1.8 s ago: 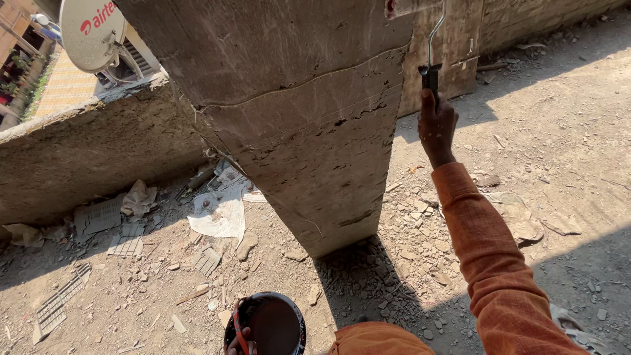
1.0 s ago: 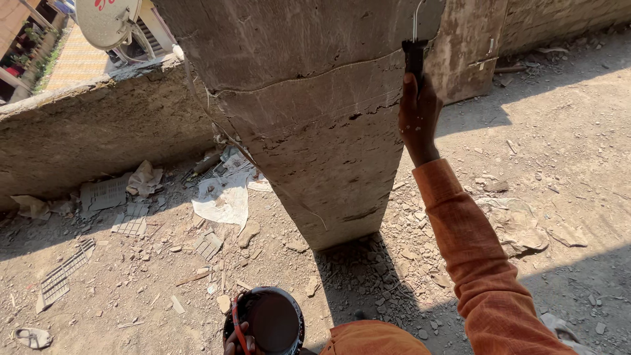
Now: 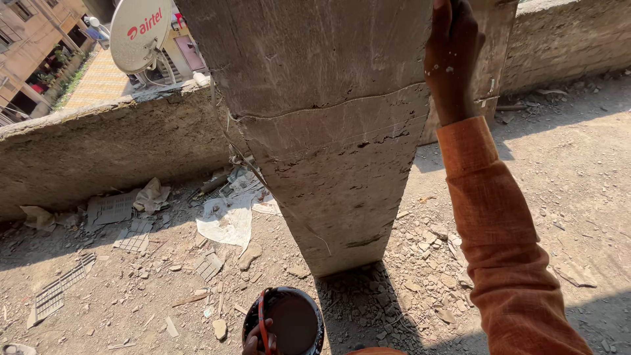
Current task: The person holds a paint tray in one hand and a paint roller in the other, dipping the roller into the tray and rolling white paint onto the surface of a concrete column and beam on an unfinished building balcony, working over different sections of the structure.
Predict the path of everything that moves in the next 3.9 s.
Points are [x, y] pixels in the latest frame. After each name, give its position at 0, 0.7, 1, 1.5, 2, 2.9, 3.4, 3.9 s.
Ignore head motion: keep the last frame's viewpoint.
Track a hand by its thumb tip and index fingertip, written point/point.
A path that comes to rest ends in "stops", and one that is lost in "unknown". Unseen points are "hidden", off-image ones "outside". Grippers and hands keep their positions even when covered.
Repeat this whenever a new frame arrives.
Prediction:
small paint roller with black handle: [435, 26] outside outside outside outside outside outside outside
black paint bucket with red handle: [284, 322] [284, 279] [289, 250] [309, 272] [310, 259] [317, 249] [312, 266] [325, 249]
left hand: [251, 325]/[271, 308] [263, 279]/[271, 256] [275, 243]/[278, 220] [306, 266]/[312, 247] [305, 260]/[307, 240] [310, 252]/[309, 234] [304, 255]/[306, 232] [315, 252]/[316, 227]

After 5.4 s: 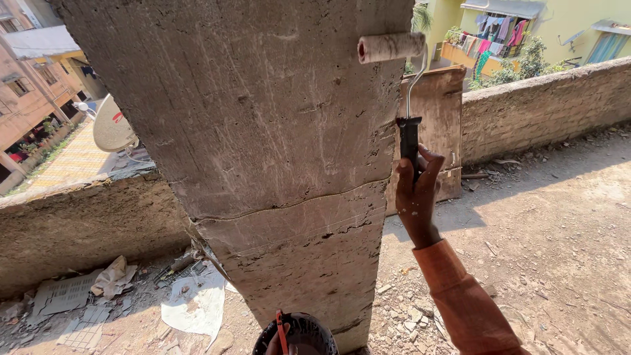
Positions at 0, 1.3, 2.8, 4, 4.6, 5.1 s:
small paint roller with black handle: [408, 104] [391, 247] [388, 272] [364, 289] [362, 306] [343, 265]
black paint bucket with red handle: [296, 338] outside outside hidden hidden outside
left hand: [292, 352]/[295, 322] outside/[280, 351] outside unknown
right hand: [406, 151]/[419, 142] [394, 282]/[398, 280] [391, 302]/[393, 302] [375, 325]/[383, 321] [370, 336]/[375, 336] [349, 306]/[354, 299]

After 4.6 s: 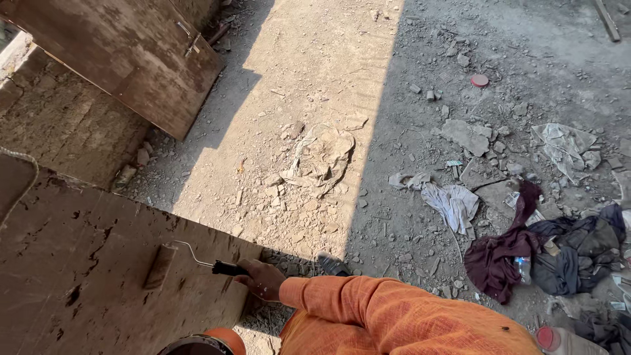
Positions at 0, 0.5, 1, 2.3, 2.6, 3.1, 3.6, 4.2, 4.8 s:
small paint roller with black handle: [202, 263] [137, 265] [193, 272] [178, 299] [108, 309] [180, 307] [92, 327] [162, 332] [117, 347]
right hand: [231, 278]/[236, 268] [183, 290]/[184, 275] [220, 297]/[230, 294] [206, 322]/[216, 313] [148, 343]/[161, 332] [201, 327]/[208, 311] [142, 354]/[152, 337] [188, 354]/[198, 338] outside

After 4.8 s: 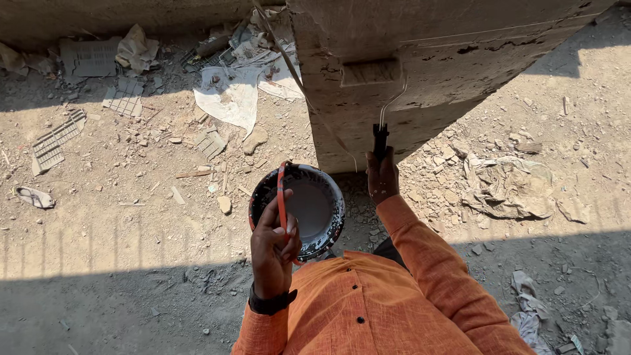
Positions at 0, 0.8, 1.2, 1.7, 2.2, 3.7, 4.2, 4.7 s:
small paint roller with black handle: [382, 112] [366, 104] [355, 131] [349, 112] [348, 107] hidden hidden hidden
black paint bucket with red handle: [298, 212] [281, 202] [263, 208] [255, 219] [244, 225] [251, 203] [230, 202] [208, 201]
left hand: [280, 232]/[288, 192] [263, 219]/[276, 180] [255, 220]/[265, 182] [254, 224]/[258, 187] [241, 234]/[245, 196] [255, 197]/[249, 176] unknown
right hand: [369, 153]/[375, 154] [348, 147]/[355, 149] [342, 163]/[350, 164] [334, 144]/[344, 145] [333, 145]/[339, 152] unknown

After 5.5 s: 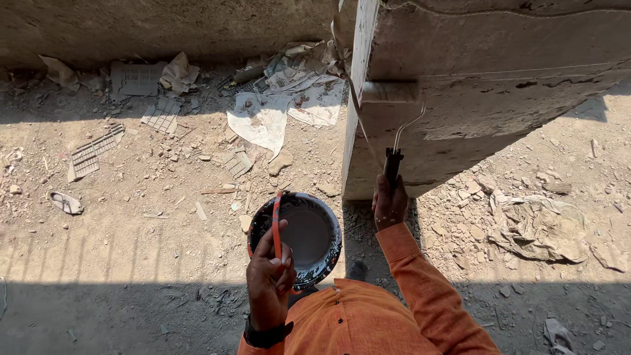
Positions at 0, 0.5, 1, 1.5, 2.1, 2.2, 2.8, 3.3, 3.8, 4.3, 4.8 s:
small paint roller with black handle: [397, 136] [410, 150] [444, 125] [431, 115] [434, 172] [464, 175] [503, 156] [518, 146] [394, 191] [321, 226] [332, 224]
black paint bucket with red handle: [295, 240] [296, 245] [310, 248] [317, 249] [306, 252] [304, 251] [322, 245] [319, 245] [309, 225] [301, 224] [311, 233]
left hand: [278, 261]/[283, 223] [280, 264]/[285, 225] [290, 265]/[296, 228] [301, 267]/[307, 227] [280, 270]/[285, 234] [279, 269]/[284, 233] [290, 257]/[298, 225] [293, 256]/[301, 224] [289, 221]/[303, 202] [291, 217]/[307, 201] [307, 224]/[324, 212]
right hand: [383, 177]/[383, 186] [397, 186]/[399, 196] [426, 169]/[422, 178] [417, 165]/[413, 171] [423, 204]/[416, 213] [450, 204]/[440, 216] [497, 181]/[482, 196] [505, 173]/[488, 187] [424, 233]/[433, 226] [349, 241]/[345, 226] [335, 239]/[336, 226]

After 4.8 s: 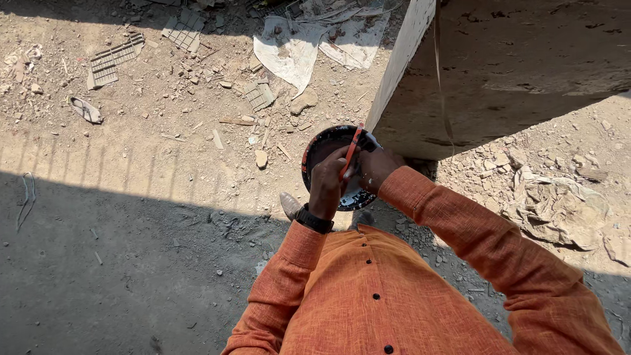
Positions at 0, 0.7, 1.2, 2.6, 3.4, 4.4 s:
small paint roller with black handle: [359, 166] [371, 167] [393, 163] [405, 154] [411, 176] [436, 179]
black paint bucket with red handle: [341, 168] [355, 157] [352, 140] [355, 138] [367, 145] [382, 141]
left hand: [339, 157]/[358, 149] [339, 148]/[362, 137] [340, 116]/[362, 111] [337, 114]/[358, 104] [351, 126]/[373, 112] [356, 118]/[380, 106]
right hand: [360, 181]/[363, 168] [390, 184]/[400, 169] [412, 217]/[421, 198] [411, 200]/[416, 201] [419, 222]/[427, 222] [445, 229]/[451, 232]

